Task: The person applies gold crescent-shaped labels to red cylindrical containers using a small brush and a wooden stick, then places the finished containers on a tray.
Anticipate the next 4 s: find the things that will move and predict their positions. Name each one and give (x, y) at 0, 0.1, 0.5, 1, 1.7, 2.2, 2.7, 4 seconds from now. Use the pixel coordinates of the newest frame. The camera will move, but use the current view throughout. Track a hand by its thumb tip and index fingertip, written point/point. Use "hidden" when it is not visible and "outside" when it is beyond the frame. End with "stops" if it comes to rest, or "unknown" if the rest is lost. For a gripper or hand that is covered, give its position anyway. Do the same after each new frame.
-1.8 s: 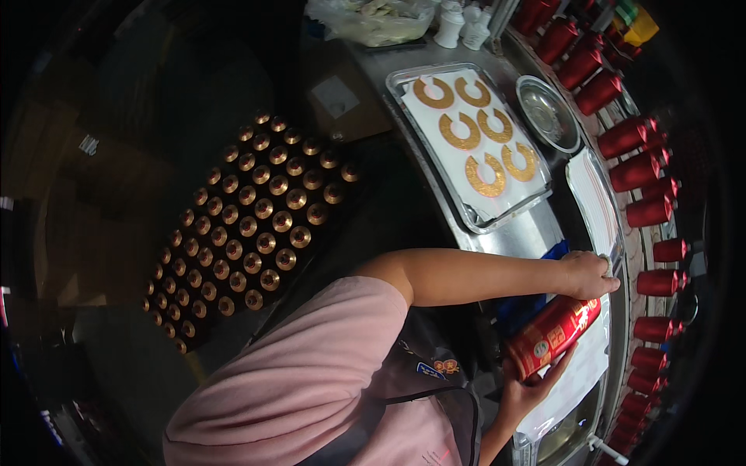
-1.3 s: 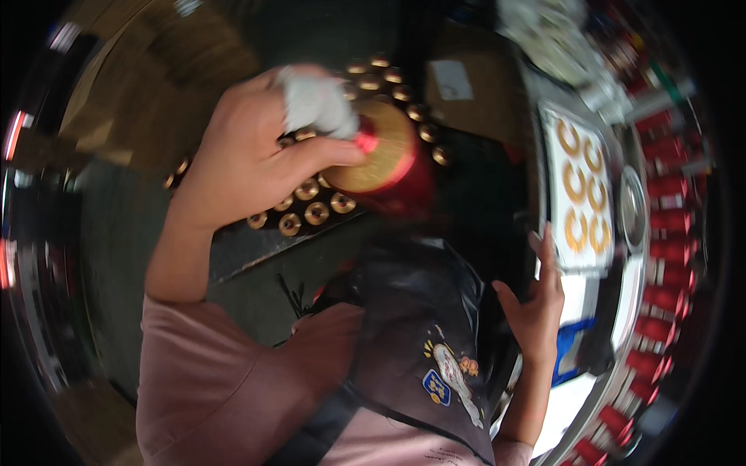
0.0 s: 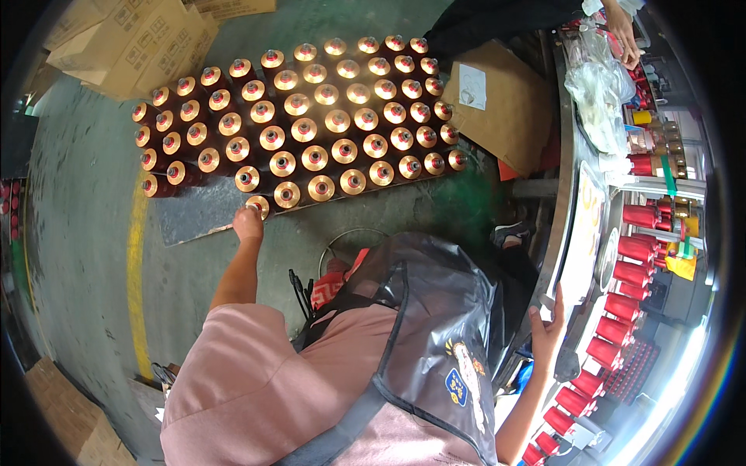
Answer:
white cover sheet: (474, 427) (474, 427) (474, 427) (474, 427) (529, 385) (525, 383) (524, 386) (520, 397)
small dark scraper card: hidden hidden hidden (512, 391) hidden hidden hidden (480, 402)
left hand: (260, 211)/(253, 214) (259, 212)/(253, 213) (257, 216)/(249, 216) (388, 140)/(388, 131) (547, 331)/(554, 330) (514, 361)/(521, 357) (509, 381)/(509, 369) (524, 350)/(536, 342)
right hand: (535, 310)/(559, 282) (535, 312)/(557, 283) (530, 316)/(553, 287) (532, 366)/(538, 364) (493, 369)/(508, 370) (494, 375)/(501, 377) (493, 381)/(499, 383) (502, 395)/(507, 410)

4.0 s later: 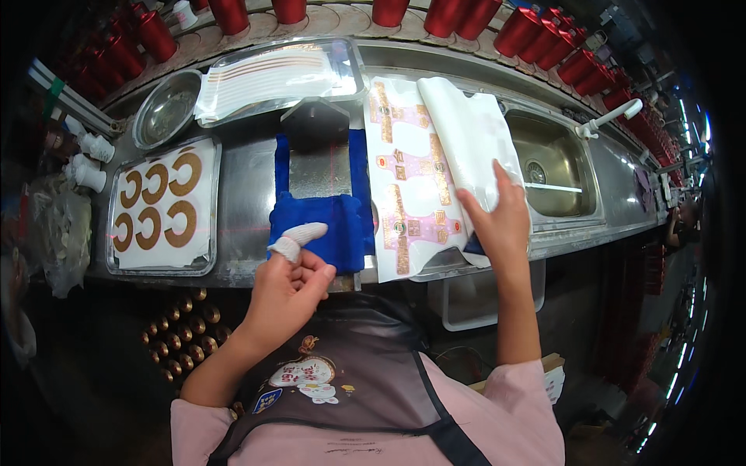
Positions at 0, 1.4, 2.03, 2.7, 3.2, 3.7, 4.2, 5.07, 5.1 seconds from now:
plain red bottle: hidden (124, 57) (124, 57) (188, 16) (127, 99) (94, 164) (126, 176) (120, 181) (120, 181)
small dark scraper card: (473, 245) hidden (475, 229) (433, 220) (268, 199) hidden hidden hidden hidden
left hand: (328, 274)/(320, 230) (224, 260)/(218, 248) (174, 3)/(158, 4) (196, 1)/(194, 5) (108, 107)/(120, 93) (119, 139)/(123, 131) (99, 233)/(85, 181) (110, 198)/(100, 196) (110, 198)/(100, 196)
right hand: (464, 199)/(499, 166) (562, 267)/(566, 263) (485, 182)/(487, 171) (443, 176)/(444, 166) (261, 153)/(254, 124) (137, 222)/(140, 159) (135, 229)/(152, 154) (170, 209)/(181, 146) (170, 206)/(181, 144)

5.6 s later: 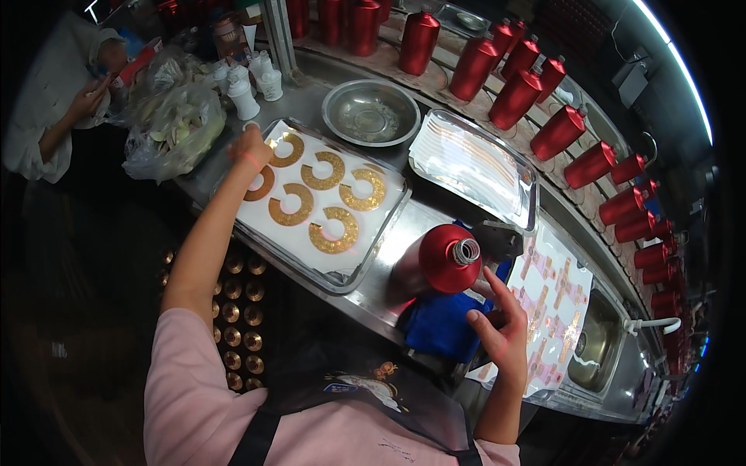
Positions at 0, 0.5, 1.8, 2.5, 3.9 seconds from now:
plain red bottle: (441, 261) (441, 261) (441, 261) (407, 206) (410, 210)
gold crescent label: (287, 149) (279, 136) (424, 216) (427, 219) (428, 222)
small dark scraper card: hidden hidden (436, 274) (423, 265) (433, 270)
left hand: (269, 149)/(254, 133) (271, 122)/(262, 122) (381, 217)/(373, 193) (396, 214)/(383, 163) (402, 215)/(397, 176)
right hand: (470, 315)/(488, 269) (411, 287)/(469, 220) (432, 217)/(450, 177) (418, 219)/(461, 172) (434, 214)/(466, 170)

